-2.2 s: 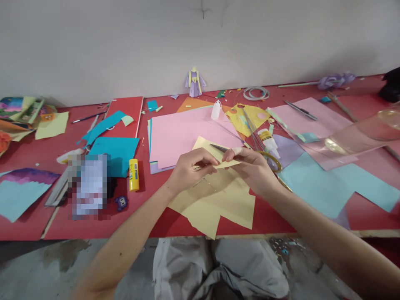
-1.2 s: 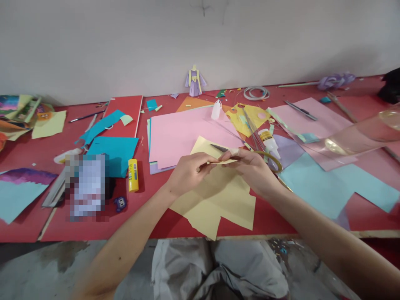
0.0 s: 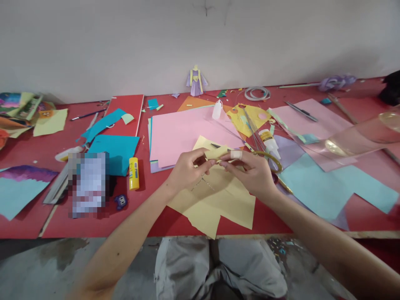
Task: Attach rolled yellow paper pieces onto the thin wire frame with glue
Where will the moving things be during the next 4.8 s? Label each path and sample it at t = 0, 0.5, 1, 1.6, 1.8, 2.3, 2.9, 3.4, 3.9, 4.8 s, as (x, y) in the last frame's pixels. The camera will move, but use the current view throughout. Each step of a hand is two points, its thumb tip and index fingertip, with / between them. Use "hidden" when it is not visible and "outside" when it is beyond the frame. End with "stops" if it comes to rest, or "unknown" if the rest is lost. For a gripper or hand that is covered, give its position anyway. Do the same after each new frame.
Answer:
left hand: (219, 162)/(213, 165) (217, 166)/(215, 147) (216, 167)/(221, 146) (213, 162)/(211, 160) (213, 163)/(212, 159) (215, 162)/(214, 162) (215, 162)/(215, 161) (214, 162)/(216, 161) (214, 160)/(214, 161) (214, 162)/(211, 162)

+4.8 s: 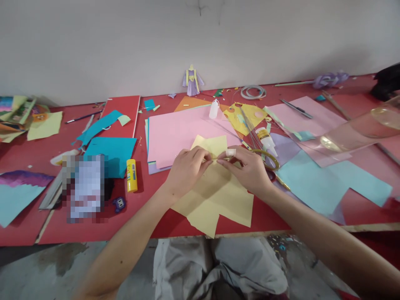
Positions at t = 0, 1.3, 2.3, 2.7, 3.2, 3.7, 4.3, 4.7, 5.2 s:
small yellow paper piece: (216, 148) (215, 149) (221, 146) (223, 147) (232, 153) (226, 150) (225, 150) (223, 152) (218, 148)
left hand: (212, 161)/(209, 161) (213, 161)/(210, 163) (210, 158)/(212, 160) (209, 159)/(212, 162) (210, 161)/(213, 166) (212, 160)/(219, 161) (211, 161)/(218, 161) (210, 160)/(215, 162) (211, 159)/(204, 141)
right hand: (220, 160)/(218, 160) (221, 160)/(221, 160) (221, 158)/(220, 157) (222, 157)/(223, 158) (224, 156)/(230, 148) (223, 156)/(227, 154) (224, 155)/(226, 156) (222, 154)/(222, 161) (223, 154)/(223, 162)

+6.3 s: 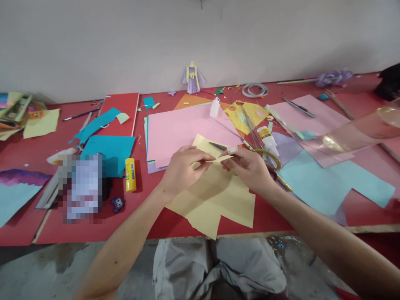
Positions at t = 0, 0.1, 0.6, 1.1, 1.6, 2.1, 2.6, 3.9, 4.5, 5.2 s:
thin wire: hidden hidden (203, 184) (204, 186) (202, 189) (204, 180) (208, 180) (204, 181) (207, 187) (191, 180)
left hand: (212, 161)/(216, 162) (212, 162)/(216, 162) (215, 166)/(212, 170) (218, 172)/(216, 173) (216, 173)/(217, 170) (220, 167)/(218, 169) (213, 166)/(220, 166) (214, 167)/(217, 169) (217, 166)/(215, 167) (220, 171)/(217, 175)
right hand: (223, 159)/(220, 161) (222, 158)/(221, 161) (218, 166)/(220, 164) (222, 168)/(224, 169) (223, 171)/(227, 170) (224, 162)/(228, 163) (226, 162)/(225, 160) (224, 162)/(228, 164) (223, 164)/(227, 162) (222, 167)/(224, 165)

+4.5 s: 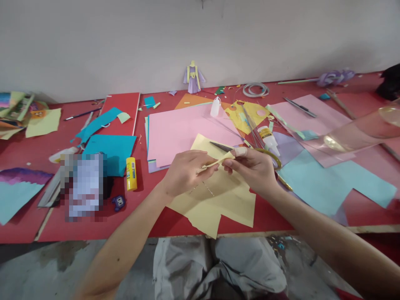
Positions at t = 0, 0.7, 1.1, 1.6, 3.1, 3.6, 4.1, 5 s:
small yellow paper piece: (220, 161) (216, 164) (215, 165) (215, 165) (235, 139) (221, 148) (220, 147) (221, 151)
thin wire: (207, 186) (191, 179) (189, 180) (191, 182) hidden (179, 154) stops
left hand: (217, 166)/(215, 166) (220, 170)/(217, 174) (220, 172)/(222, 173) (221, 174)/(217, 177) (200, 150)/(204, 147) (218, 161)/(220, 158) (216, 157)/(215, 156) (217, 161)/(218, 158)
right hand: (223, 163)/(227, 162) (222, 166)/(225, 164) (220, 167)/(224, 165) (220, 171)/(222, 165) (232, 148)/(239, 150) (223, 158)/(227, 156) (228, 154)/(228, 158) (233, 154)/(228, 160)

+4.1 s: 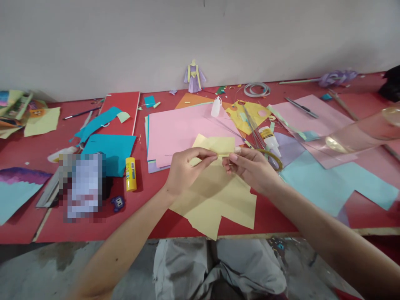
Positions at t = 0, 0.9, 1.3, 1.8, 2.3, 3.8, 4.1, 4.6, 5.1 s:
left hand: (217, 158)/(216, 157) (218, 162)/(219, 159) (214, 158)/(217, 157) (217, 161)/(219, 160) (216, 161)/(220, 160) (215, 159)/(211, 147) (218, 158)/(208, 148) (217, 161)/(213, 151) (218, 160)/(211, 153)
right hand: (230, 155)/(229, 159) (234, 155)/(229, 161) (232, 153)/(231, 158) (236, 158)/(234, 162) (230, 155)/(232, 159) (221, 157)/(221, 163) (220, 160)/(220, 161) (221, 157)/(222, 164) (218, 162)/(223, 168)

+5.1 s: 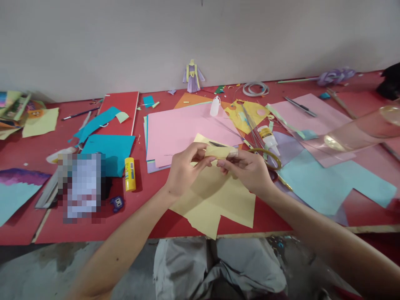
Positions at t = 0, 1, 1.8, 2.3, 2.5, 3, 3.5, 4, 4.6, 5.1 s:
small yellow paper piece: (218, 152) (218, 155) (216, 157) (217, 156) (218, 156) (217, 156) (217, 159) (217, 161) (217, 163) (222, 166)
left hand: (216, 159)/(209, 152) (217, 161)/(212, 163) (220, 160)/(211, 163) (219, 161)/(215, 162) (219, 160)/(213, 163) (220, 160)/(216, 160) (219, 161)/(215, 165) (217, 161)/(213, 168) (218, 162)/(212, 170) (222, 174)/(214, 172)

